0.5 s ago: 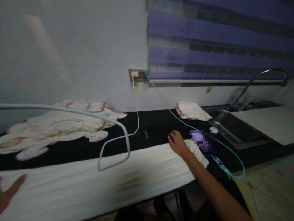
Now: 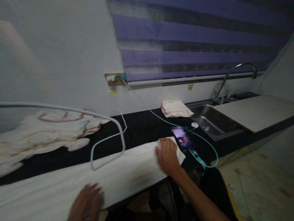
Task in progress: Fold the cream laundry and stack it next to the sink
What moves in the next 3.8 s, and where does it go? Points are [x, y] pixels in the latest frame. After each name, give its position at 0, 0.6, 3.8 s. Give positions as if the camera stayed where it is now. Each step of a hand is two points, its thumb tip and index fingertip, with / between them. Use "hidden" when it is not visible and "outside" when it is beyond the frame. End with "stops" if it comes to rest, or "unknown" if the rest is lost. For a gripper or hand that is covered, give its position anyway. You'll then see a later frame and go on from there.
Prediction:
cream garment with pink trim: [90, 184] [111, 174] [120, 173]
left hand: [112, 196]/[112, 188] [176, 167]/[169, 151] unknown
right hand: [158, 147]/[158, 140] [167, 135]/[166, 132] [148, 161]/[146, 147]

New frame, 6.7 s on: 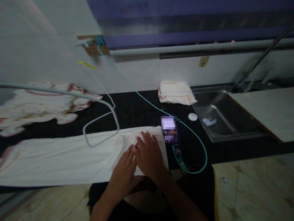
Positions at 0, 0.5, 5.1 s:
cream garment with pink trim: [85, 160] [71, 162] [83, 162]
right hand: [135, 148]/[137, 137] [135, 153]/[139, 140] [110, 151]/[116, 138]

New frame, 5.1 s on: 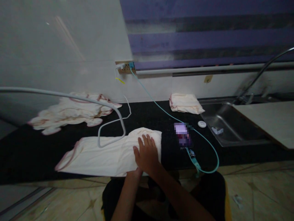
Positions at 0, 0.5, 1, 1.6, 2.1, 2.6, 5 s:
cream garment with pink trim: [115, 155] [115, 156] [114, 154] [115, 158] [124, 157] [125, 155] [139, 152]
right hand: [135, 148]/[139, 138] [134, 147]/[139, 137] [133, 149]/[139, 138] [141, 151]/[142, 138] [146, 152]/[148, 140] [148, 153]/[149, 141] [150, 136]/[151, 124]

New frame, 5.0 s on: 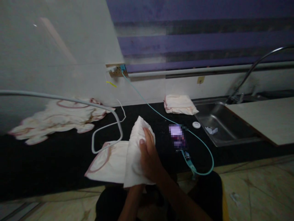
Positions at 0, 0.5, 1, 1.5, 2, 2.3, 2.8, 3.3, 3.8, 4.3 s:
cream garment with pink trim: [131, 158] [123, 158] [122, 159] [123, 160] [127, 158] [133, 159] [135, 156] [136, 157] [145, 160] [145, 156]
right hand: [143, 141]/[144, 129] [122, 161]/[126, 146] [121, 165]/[124, 150] [121, 166]/[123, 151] [131, 155]/[128, 153] unknown

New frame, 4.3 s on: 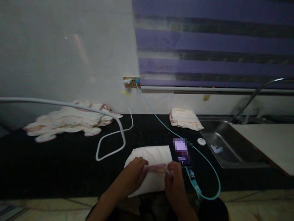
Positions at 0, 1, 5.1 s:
cream garment with pink trim: [149, 168] [150, 165] [183, 113]
left hand: [147, 169]/[149, 170] [145, 184]/[152, 168] [177, 108]/[174, 105]
right hand: [169, 174]/[165, 169] [157, 181]/[151, 171] [189, 111]/[192, 110]

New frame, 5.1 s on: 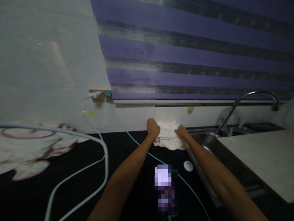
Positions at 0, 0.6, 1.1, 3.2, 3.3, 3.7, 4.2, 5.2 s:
left hand: [160, 125]/[158, 120] [169, 132]/[166, 128] [169, 132]/[166, 128] unknown
right hand: [174, 128]/[177, 126] [170, 131]/[171, 128] [171, 131]/[171, 128] [131, 159]/[129, 159] [131, 159]/[129, 159] [130, 159]/[128, 161] [129, 159]/[128, 160] [132, 154]/[127, 163]

